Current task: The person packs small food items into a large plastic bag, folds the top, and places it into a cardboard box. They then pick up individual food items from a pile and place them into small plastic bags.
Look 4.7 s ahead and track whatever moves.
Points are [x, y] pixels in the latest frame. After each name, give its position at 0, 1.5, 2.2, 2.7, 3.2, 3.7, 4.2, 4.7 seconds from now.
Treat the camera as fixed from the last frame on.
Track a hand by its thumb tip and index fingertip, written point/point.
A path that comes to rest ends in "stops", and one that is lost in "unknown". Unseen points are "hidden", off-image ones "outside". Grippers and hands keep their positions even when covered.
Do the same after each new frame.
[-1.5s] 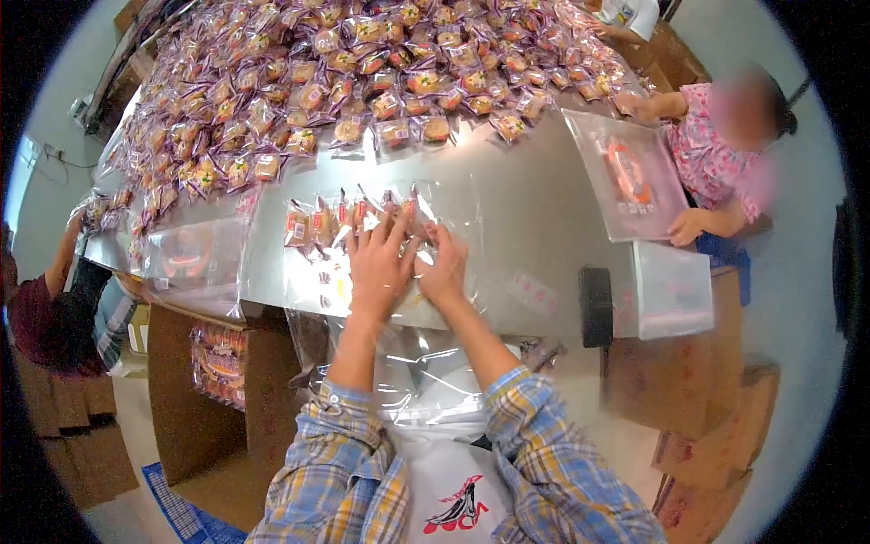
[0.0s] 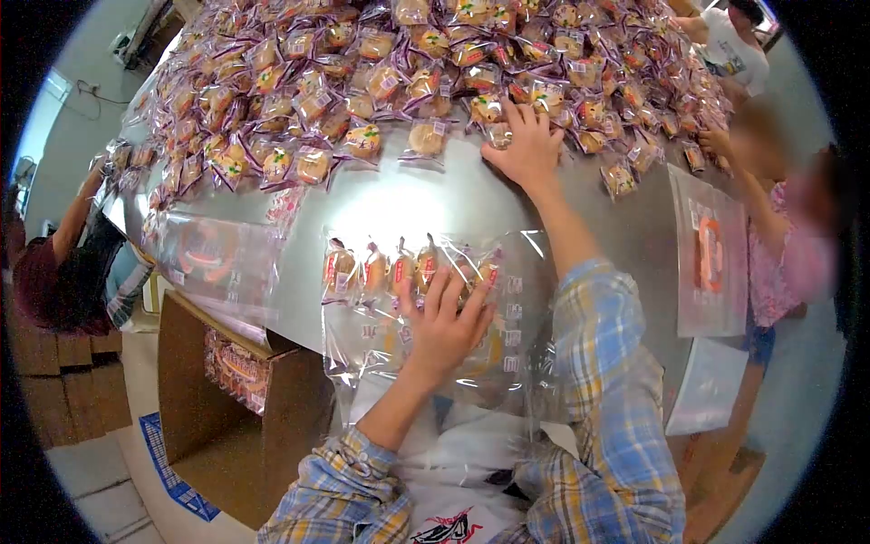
large clear printed plastic bag: [428, 333] [446, 352] [443, 349] [441, 354] [442, 358] [439, 359] [438, 358] [434, 353]
pair of purple-wrapped pastries: hidden [618, 298] [596, 279] [450, 461] [487, 413] [504, 390] [494, 389] [490, 383]
right hand: [488, 147]/[507, 105] [601, 324]/[632, 278] [577, 293]/[608, 250] [442, 482]/[455, 432] [461, 419]/[514, 390] [484, 388]/[539, 365] [490, 401]/[531, 379] [465, 405]/[498, 372]

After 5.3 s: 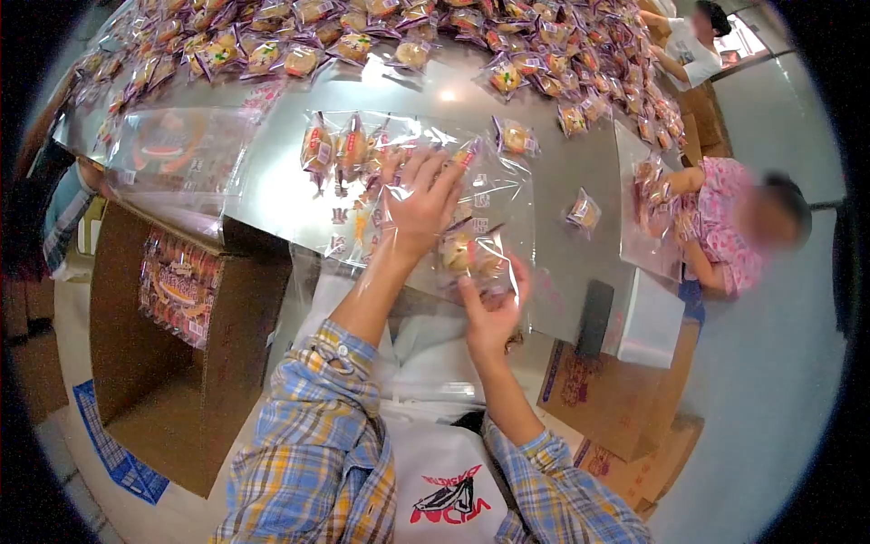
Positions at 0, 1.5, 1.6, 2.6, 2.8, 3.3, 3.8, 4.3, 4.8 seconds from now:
pair of purple-wrapped pastries: [473, 256] [471, 214] [469, 219] [471, 230] [471, 222] [476, 222] [486, 188] [485, 190] [487, 172]
left hand: [455, 188]/[458, 165] [456, 185]/[456, 166] [455, 184]/[455, 165] [449, 189]/[454, 157] [450, 191]/[455, 162] [453, 187]/[454, 163] [456, 198]/[464, 168] [466, 198]/[470, 181] [478, 214]/[497, 183]
right hand: [462, 279]/[503, 255] [458, 243]/[487, 197] [453, 243]/[490, 190] [481, 249]/[475, 217] [482, 258]/[470, 228] [464, 247]/[492, 203] [464, 207]/[511, 179] [483, 208]/[518, 185] [492, 296]/[512, 270]

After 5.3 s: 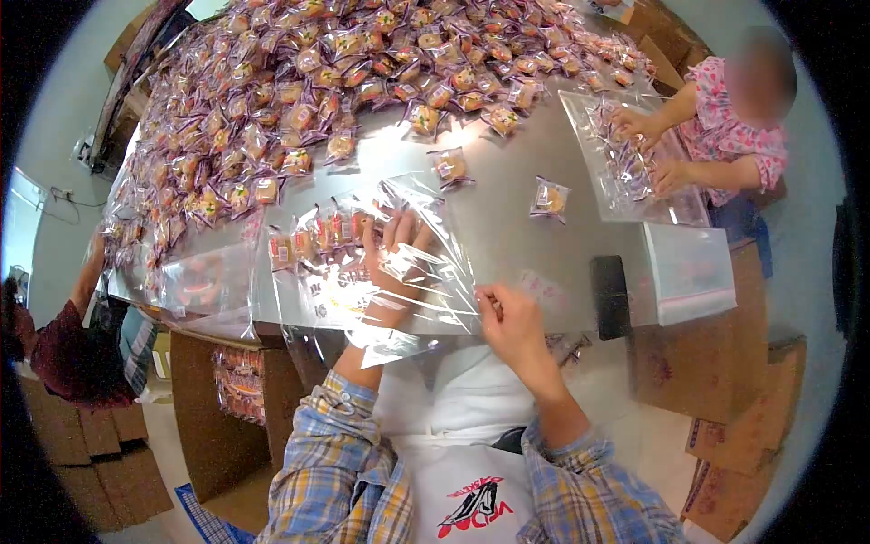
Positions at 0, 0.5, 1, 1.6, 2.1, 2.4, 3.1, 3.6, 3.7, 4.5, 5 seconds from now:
large clear printed plastic bag: [374, 286] [371, 293] [382, 292] [402, 296] [394, 290] [393, 295] [401, 300] [389, 293] [387, 290] [380, 292] [379, 286]
row of wrapped pastries: [343, 234] [346, 240] [347, 242] [362, 241] [361, 225] [367, 226] [365, 234] [349, 236] stops
pair of purple-wrapped pastries: [423, 214] [428, 212] [429, 212] [454, 222] [454, 218] [460, 220] [451, 221] [431, 209] [431, 209] [431, 209] [430, 201]
single purple-wrapped pastry: [549, 199] [549, 199] [549, 199] [549, 199] [549, 199] [549, 199] [549, 199] [549, 199] [549, 199] [549, 199] [528, 190]
left hand: [428, 250]/[431, 219] [440, 227]/[429, 200] [413, 248]/[413, 212] [425, 262]/[417, 219] [400, 239]/[397, 208] [455, 249]/[438, 213] [457, 235]/[456, 214] [436, 234]/[433, 211] stops
right hand: [476, 298]/[477, 292] [480, 327]/[477, 317] [487, 329]/[486, 320] [512, 318]/[509, 306] [506, 330]/[509, 313] [509, 337]/[510, 320] [606, 478]/[602, 451] outside/[542, 541] outside/[526, 538] [464, 508]/[410, 398] [514, 202]/[525, 168]

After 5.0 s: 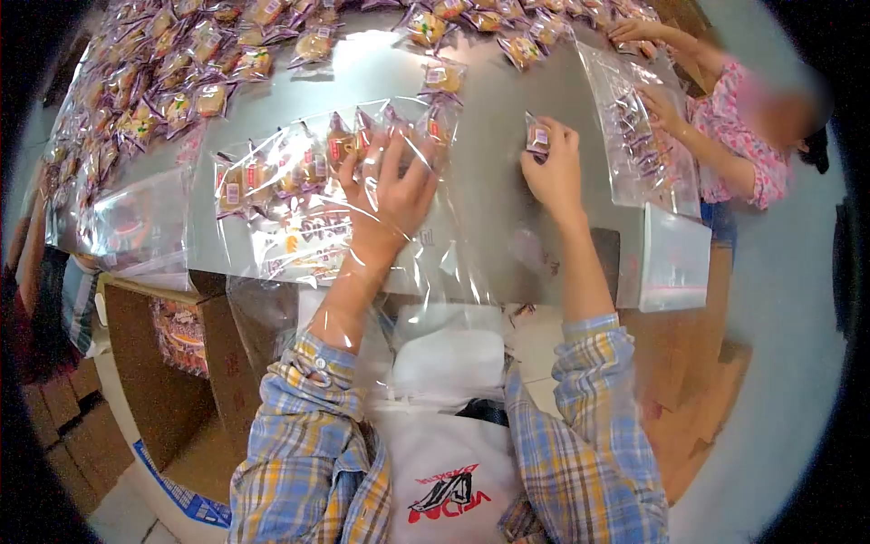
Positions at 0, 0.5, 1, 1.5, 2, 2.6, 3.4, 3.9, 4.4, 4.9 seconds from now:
large clear printed plastic bag: [347, 234] [343, 238] [356, 237] [351, 256] [354, 243] [359, 236] [346, 238] [346, 233] stops
row of wrapped pastries: [313, 160] [310, 161] [319, 153] [299, 168] [299, 168] [313, 157] [298, 163] [291, 162] stops
pair of purple-wrapped pastries: [424, 128] [420, 130] [408, 115] stops
single purple-wrapped pastry: [538, 137] [447, 56] [632, 277] [444, 311] [390, 234] [391, 216] [373, 198] [360, 152] [352, 141] [341, 136]
single purple-wrapped pastry: [442, 79] [435, 78] [615, 295] [428, 302] [376, 227] [374, 201] [347, 186] [338, 160] [333, 151] [325, 147]
left hand: [426, 169]/[426, 143] [424, 170]/[426, 143] [445, 177]/[436, 132] [363, 292]/[331, 249] [327, 268]/[288, 230] [309, 197]/[297, 157] [324, 193]/[310, 157] [320, 190]/[303, 162] [309, 185]/[290, 163] [311, 186]/[288, 161]
right hand: [525, 148]/[546, 114] [425, 76]/[447, 38] [634, 296]/[651, 194] [426, 351]/[417, 291] [377, 248]/[358, 202] [371, 237]/[406, 199] [345, 224]/[364, 157] [339, 181]/[351, 133] [333, 166]/[349, 118] [321, 164]/[327, 124]

